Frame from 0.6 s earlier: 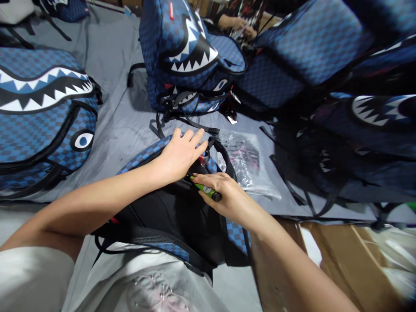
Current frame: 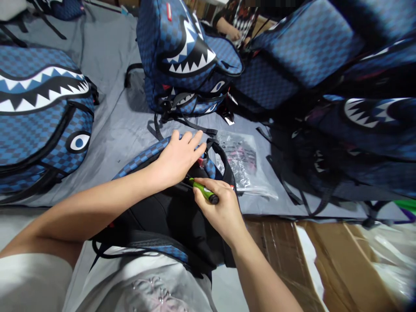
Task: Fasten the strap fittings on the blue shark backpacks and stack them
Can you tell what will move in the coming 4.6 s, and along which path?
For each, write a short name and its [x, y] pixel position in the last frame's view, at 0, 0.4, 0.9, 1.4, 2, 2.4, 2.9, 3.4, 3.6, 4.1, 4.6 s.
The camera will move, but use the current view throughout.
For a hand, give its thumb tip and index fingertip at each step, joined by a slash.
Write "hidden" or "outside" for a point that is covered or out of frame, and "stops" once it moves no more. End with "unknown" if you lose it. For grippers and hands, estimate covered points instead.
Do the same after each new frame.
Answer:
blue checkered shark backpack: [172, 210] [172, 210] [172, 211] [172, 210] [173, 210] [173, 210] [185, 220] [179, 230] [179, 232] [178, 227] [177, 222]
green-handled screwdriver: [204, 191] [203, 192] [203, 191] [202, 191] [205, 191] [206, 192] [195, 194] [183, 205] [179, 204] [177, 197] [168, 193]
left hand: [189, 163]/[204, 143] [190, 163]/[204, 144] [190, 163]/[204, 144] [190, 164]/[205, 144] [189, 163]/[204, 144] [188, 163]/[204, 144] [163, 177]/[198, 135] [144, 177]/[170, 138] [146, 185]/[176, 136] [143, 172]/[170, 140] [137, 171]/[169, 137]
right hand: [195, 188]/[191, 181] [193, 187]/[189, 181] [195, 189]/[189, 181] [196, 190]/[187, 181] [196, 190]/[186, 180] [197, 190]/[189, 181] [192, 197]/[185, 187] [174, 212]/[165, 204] [172, 205]/[163, 197] [171, 198]/[164, 189] [159, 194]/[153, 185]

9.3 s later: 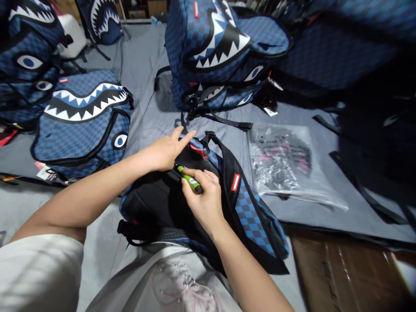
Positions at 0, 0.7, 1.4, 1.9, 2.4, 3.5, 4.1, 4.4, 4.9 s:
blue checkered shark backpack: [196, 205] [196, 204] [197, 204] [198, 204] [194, 206] [204, 208] [201, 209] [206, 233] [193, 223]
green-handled screwdriver: [190, 179] [189, 177] [188, 178] [189, 176] [203, 179] hidden [354, 228] [286, 235] [251, 209]
small black and pink tag: hidden hidden hidden hidden hidden hidden [301, 204] [241, 209] [216, 180]
left hand: [169, 158]/[194, 132] [169, 158]/[193, 132] [171, 159]/[193, 132] [169, 158]/[193, 132] [170, 158]/[192, 131] [171, 159]/[193, 131] [188, 155]/[196, 129] [231, 206]/[233, 206] [173, 190]/[172, 174]
right hand: [185, 178]/[181, 173] [184, 179]/[181, 173] [185, 179]/[181, 172] [185, 179]/[181, 172] [200, 180]/[198, 174] [288, 198]/[283, 198] [315, 208]/[310, 211] [253, 216]/[245, 212] [240, 193]/[227, 194]

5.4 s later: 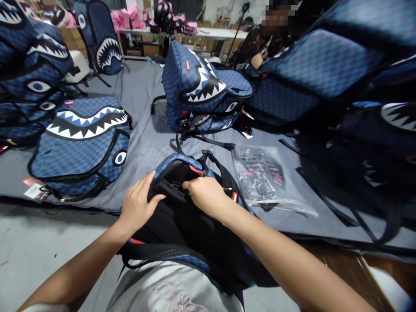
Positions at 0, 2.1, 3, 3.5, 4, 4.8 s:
blue checkered shark backpack: [192, 224] hidden [215, 50] stops
blue checkered shark backpack: [82, 147] [82, 147] [82, 147] [89, 147] [148, 153] [173, 188]
green-handled screwdriver: [224, 190] [288, 103] hidden hidden [272, 216] [209, 182]
left hand: [162, 193]/[157, 172] outside [161, 117]/[153, 94] [107, 158]/[106, 158] [69, 173]/[86, 172] [181, 255]/[185, 236]
right hand: [195, 190]/[186, 191] [268, 110]/[262, 96] unknown

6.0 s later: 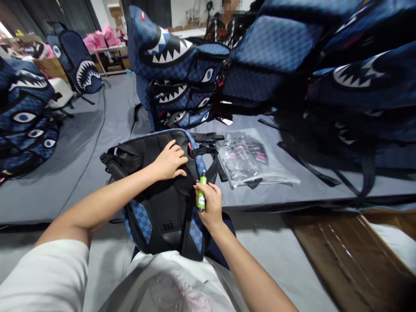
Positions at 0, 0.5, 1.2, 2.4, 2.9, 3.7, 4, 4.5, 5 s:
blue checkered shark backpack: [162, 191] [157, 187] [157, 186] [158, 187] [158, 187] [157, 187] [158, 189] [152, 189] [179, 226]
green-handled screwdriver: [202, 192] [205, 167] [209, 178] [205, 170] [206, 173] [206, 173] [206, 173] [231, 191] [228, 181]
left hand: [186, 175]/[183, 164] [187, 178]/[185, 170] [186, 178]/[185, 176] [186, 178]/[183, 176] [186, 178]/[183, 176] [186, 178]/[183, 176] [186, 179]/[183, 176] [180, 191]/[175, 190] [189, 209]/[180, 203]
right hand: [199, 195]/[195, 186] [198, 163]/[201, 160] [197, 170]/[198, 176] [193, 166]/[194, 173] [195, 167]/[195, 174] [195, 168]/[195, 175] [194, 169]/[195, 175] [212, 180]/[208, 188] [211, 187]/[206, 177]

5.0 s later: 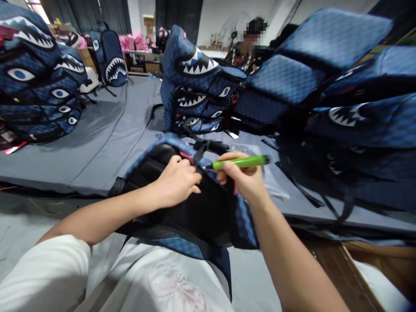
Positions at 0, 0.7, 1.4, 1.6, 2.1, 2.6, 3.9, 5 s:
blue checkered shark backpack: [185, 204] [186, 199] [187, 195] [187, 195] [183, 191] [182, 191] [181, 189] [182, 194]
green-handled screwdriver: [239, 162] [195, 193] [208, 182] [205, 177] [202, 176] stops
left hand: [199, 188]/[193, 183] [187, 161]/[191, 147] [188, 166]/[198, 143] [188, 164]/[198, 144] [189, 162]/[197, 145] [189, 162]/[196, 145] [189, 161]/[197, 145] [177, 167]/[192, 142]
right hand: [227, 163]/[221, 161] [188, 185]/[183, 175] [198, 179]/[202, 167] [196, 175]/[195, 170] [195, 176]/[192, 172] stops

